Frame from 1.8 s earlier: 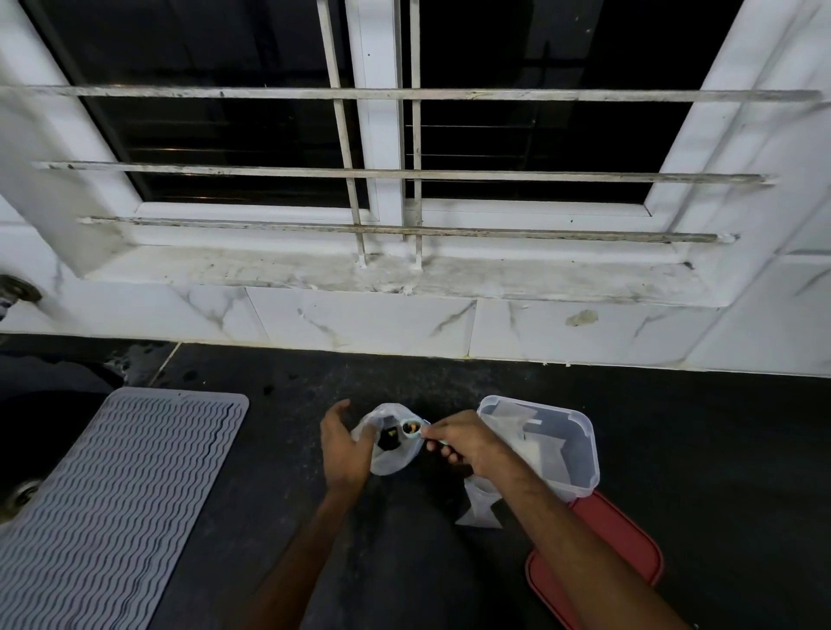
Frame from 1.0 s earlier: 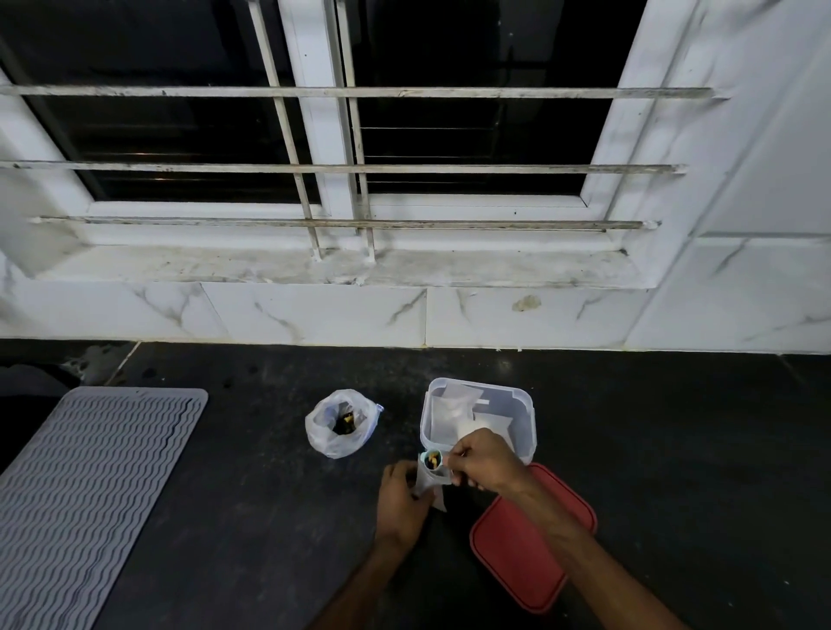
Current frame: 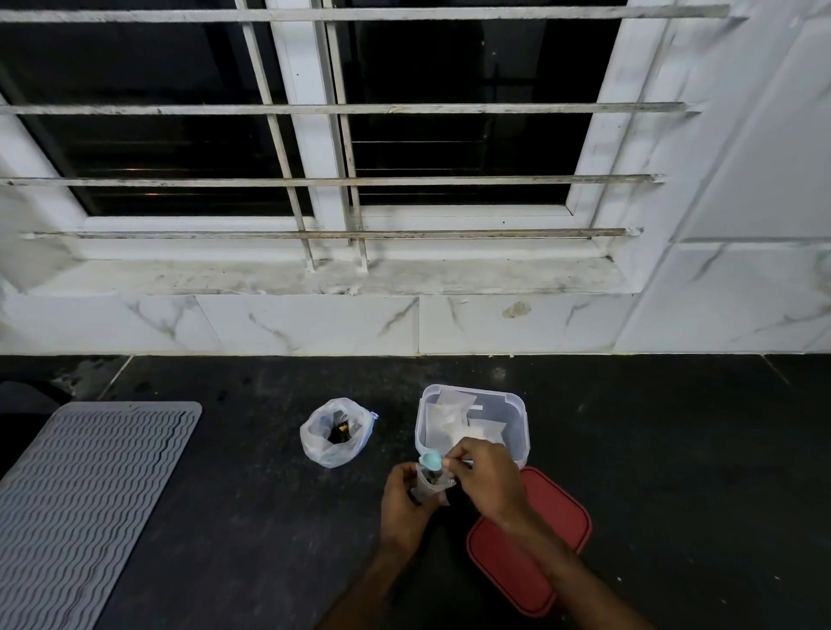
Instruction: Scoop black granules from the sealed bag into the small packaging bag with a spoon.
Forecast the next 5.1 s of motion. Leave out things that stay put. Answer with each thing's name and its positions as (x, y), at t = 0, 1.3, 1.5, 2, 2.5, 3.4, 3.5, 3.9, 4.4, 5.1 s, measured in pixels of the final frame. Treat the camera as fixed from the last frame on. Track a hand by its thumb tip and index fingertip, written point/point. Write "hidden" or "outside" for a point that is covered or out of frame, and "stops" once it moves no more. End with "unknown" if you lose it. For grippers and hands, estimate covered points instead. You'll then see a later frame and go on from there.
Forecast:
light blue measuring spoon: (438, 461) (339, 422) (343, 421) (355, 433) (350, 427) (371, 430) (379, 428) (397, 433) (417, 454) (428, 445)
open plastic bag of black granules: (338, 433) (332, 434) (334, 432) (342, 435) (342, 435) (317, 446) stops
small clear packaging bag: (431, 485) (396, 524) (396, 524) (396, 524) (396, 524) (402, 511) (396, 506) (396, 462) (414, 478) (425, 488)
left hand: (453, 500)/(426, 474) (325, 439)/(313, 450) (315, 436)/(308, 438) (322, 430)/(315, 421) (318, 430)/(309, 428) (402, 532)/(385, 517) (393, 517)/(383, 514) (381, 455)/(379, 476) (402, 457)/(402, 472) (413, 475)/(415, 486)
right hand: (443, 461)/(445, 465) (347, 429)/(349, 414) (351, 430)/(353, 414) (359, 437)/(359, 451) (358, 430)/(353, 440) (377, 429)/(375, 438) (386, 427)/(384, 435) (405, 434)/(405, 443) (431, 455)/(428, 447) (439, 446)/(442, 452)

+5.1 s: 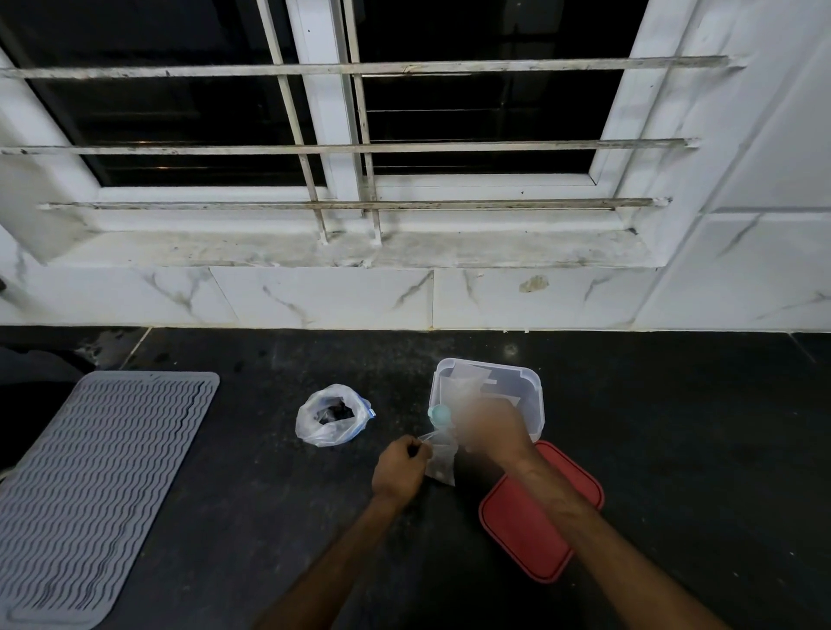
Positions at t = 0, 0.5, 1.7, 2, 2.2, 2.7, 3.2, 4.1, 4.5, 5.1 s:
light blue measuring spoon: (443, 417) (356, 386) (292, 356) (287, 355) (296, 365) (338, 386) (460, 419) (455, 436) (462, 442) (470, 434)
open plastic bag of black granules: (334, 416) (333, 415) (349, 401) (344, 403) (341, 405) (332, 405) stops
left hand: (427, 446)/(429, 457) (352, 428)/(341, 440) (332, 404)/(326, 402) (332, 403)/(321, 401) (330, 406)/(318, 401) (401, 440)/(383, 431) (450, 464)/(433, 455) (435, 451)/(434, 446) (431, 450)/(434, 448) (422, 458)/(426, 452)
right hand: (453, 418)/(457, 424) (412, 403)/(414, 409) (364, 397)/(367, 414) (363, 403)/(365, 413) (368, 404)/(369, 411) (406, 404)/(405, 411) (457, 430)/(460, 440) (457, 427)/(458, 435) (454, 443)/(455, 443) (467, 435)/(465, 437)

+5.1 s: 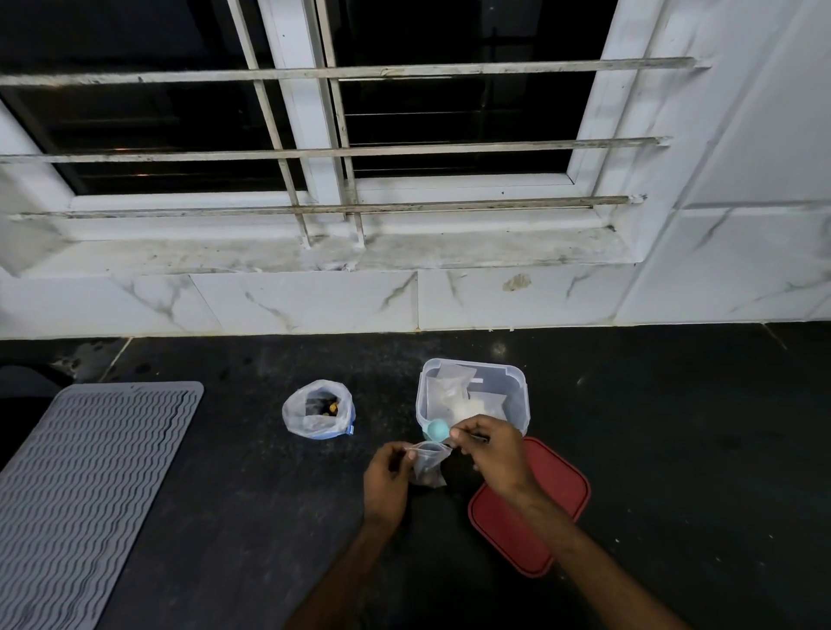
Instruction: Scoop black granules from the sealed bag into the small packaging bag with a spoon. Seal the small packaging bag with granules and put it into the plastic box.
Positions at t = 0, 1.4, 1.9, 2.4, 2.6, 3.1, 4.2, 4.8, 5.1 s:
light blue measuring spoon: (444, 431) (509, 478) stops
small clear packaging bag: (428, 464) (443, 449) (449, 443) (442, 427) (439, 415) (443, 416) (438, 429) (443, 448) (443, 454)
left hand: (410, 459)/(414, 453) (423, 424)/(436, 440) (431, 436)/(432, 442) (429, 407)/(432, 407) (422, 395)/(424, 399) (426, 406)/(425, 409) (421, 416)/(424, 421) (428, 440)/(428, 437) (431, 431)/(421, 426)
right hand: (454, 434)/(452, 437) (447, 432)/(449, 436) (449, 410)/(448, 409) (435, 407)/(435, 407) (439, 400)/(441, 398) (445, 403)/(448, 400) (452, 416)/(457, 419) (462, 439)/(459, 425) (464, 389)/(468, 386)

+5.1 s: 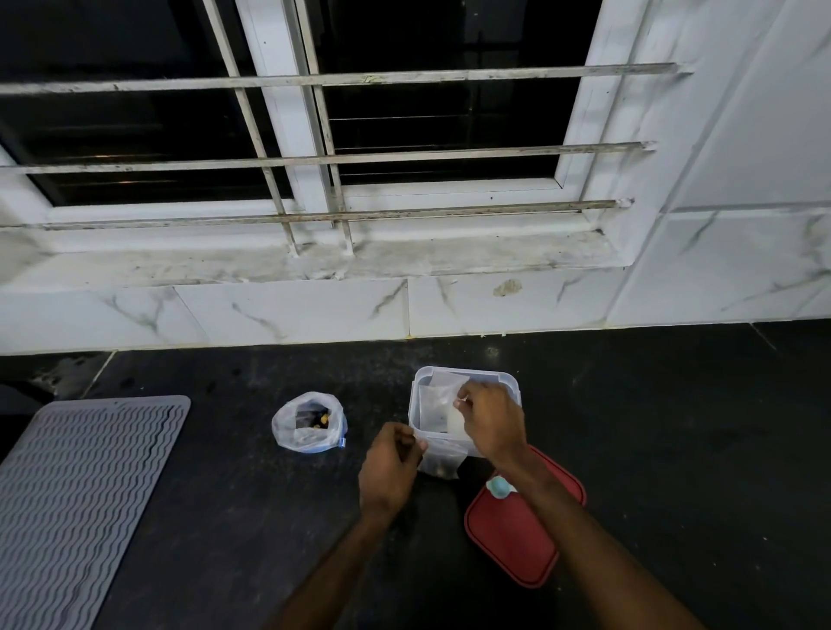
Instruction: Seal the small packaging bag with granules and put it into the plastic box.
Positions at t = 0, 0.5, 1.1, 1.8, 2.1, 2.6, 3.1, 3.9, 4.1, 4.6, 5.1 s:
small clear packaging bag: (439, 401) (435, 401) (399, 391) (373, 430) (361, 436) (374, 433) (377, 435) (374, 442) (369, 435) (362, 430) (362, 427)
left hand: (424, 442)/(414, 437) (359, 443)/(359, 437) (393, 418)/(396, 425) (375, 431)/(369, 443) (361, 424)/(356, 442) (382, 421)/(376, 437) (408, 466)/(393, 407) (421, 462)/(395, 414) (411, 446)/(391, 425) (403, 432)/(372, 405) (385, 427)/(367, 408)
right hand: (457, 399)/(461, 395) (439, 419)/(438, 416) (416, 395)/(414, 390) (388, 414)/(388, 412) (379, 440)/(368, 423) (388, 421)/(394, 419) (388, 426)/(397, 414) (386, 435)/(382, 410) (385, 424)/(393, 409) (380, 429)/(386, 408) (369, 420)/(388, 408)

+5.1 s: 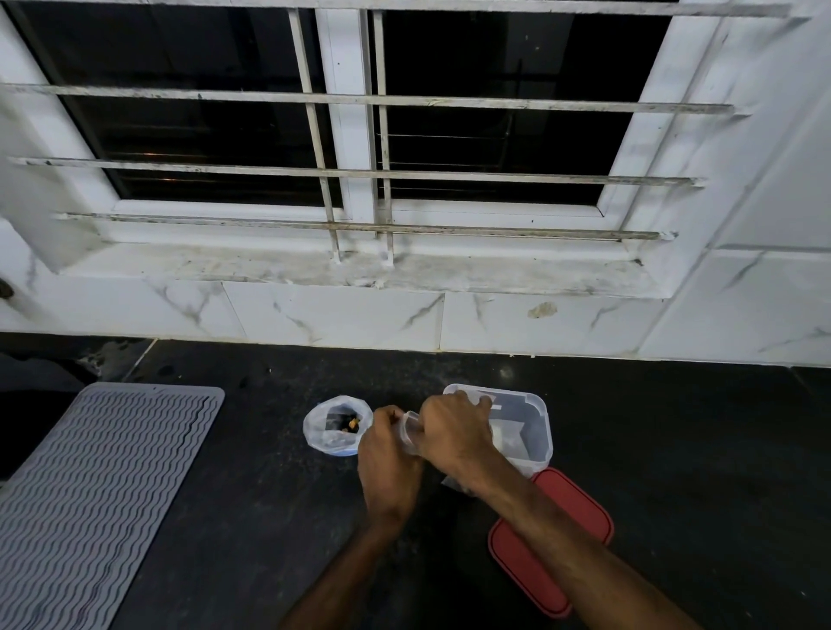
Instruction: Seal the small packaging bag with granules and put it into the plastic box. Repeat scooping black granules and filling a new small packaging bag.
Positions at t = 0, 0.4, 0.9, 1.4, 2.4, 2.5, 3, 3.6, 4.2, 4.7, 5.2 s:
light blue measuring spoon: (548, 516) (548, 516) (548, 516) (548, 510) (333, 418) (330, 413) (344, 417) (355, 422) (354, 424) (352, 422) (423, 432)
open plastic bag of black granules: (338, 426) (338, 426) hidden hidden (340, 427) (347, 432) (351, 431) (355, 431) (355, 431) (356, 433) (345, 432)
small clear packaging bag: (410, 434) (419, 442) (452, 490) (455, 487) (427, 493) stops
left hand: (421, 437)/(406, 416) (449, 445)/(428, 415) (478, 498)/(443, 478) (494, 509)/(443, 469) (339, 436)/(320, 457) (335, 444)/(327, 457) (326, 441)/(325, 431) (333, 423)/(339, 430) (333, 420)/(330, 426) (339, 424)/(330, 431) (451, 496)/(409, 465)
right hand: (408, 428)/(426, 418) (418, 438)/(421, 423) (518, 434)/(517, 438) (548, 517)/(549, 498) (363, 423)/(367, 417) (362, 422)/(369, 412) (367, 433)/(366, 444) (370, 438)/(365, 450) (370, 437)/(369, 451) (372, 440)/(367, 448) (440, 442)/(437, 452)

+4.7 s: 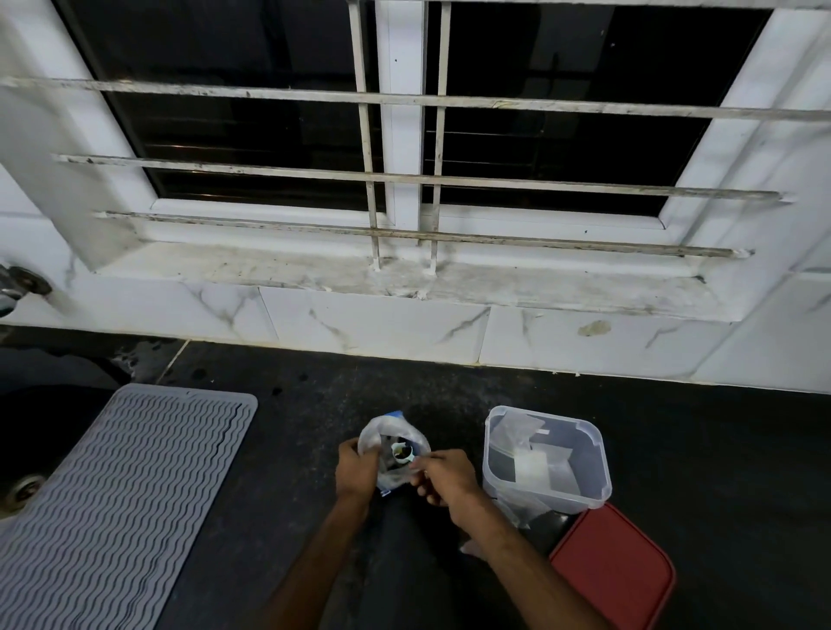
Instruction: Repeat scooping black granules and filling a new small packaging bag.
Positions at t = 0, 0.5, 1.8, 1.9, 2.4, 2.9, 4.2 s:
light blue measuring spoon: (408, 456) (486, 469) (538, 507) (538, 497) (413, 453) (407, 441) (530, 513)
small clear packaging bag: (473, 547) (473, 547) (505, 530) (505, 529) (513, 520) (513, 520) (500, 529)
left hand: (378, 442)/(367, 448) (505, 534)/(455, 494) (531, 557)/(502, 517) (539, 566)/(500, 515) (369, 466)/(358, 490) (383, 456)/(374, 456) (523, 560)/(492, 514)
right hand: (415, 465)/(410, 473) (495, 475)/(491, 486) (544, 512)/(537, 513) (546, 503)/(540, 505) (417, 452)/(417, 448) (413, 443)/(417, 444) (540, 516)/(536, 527)

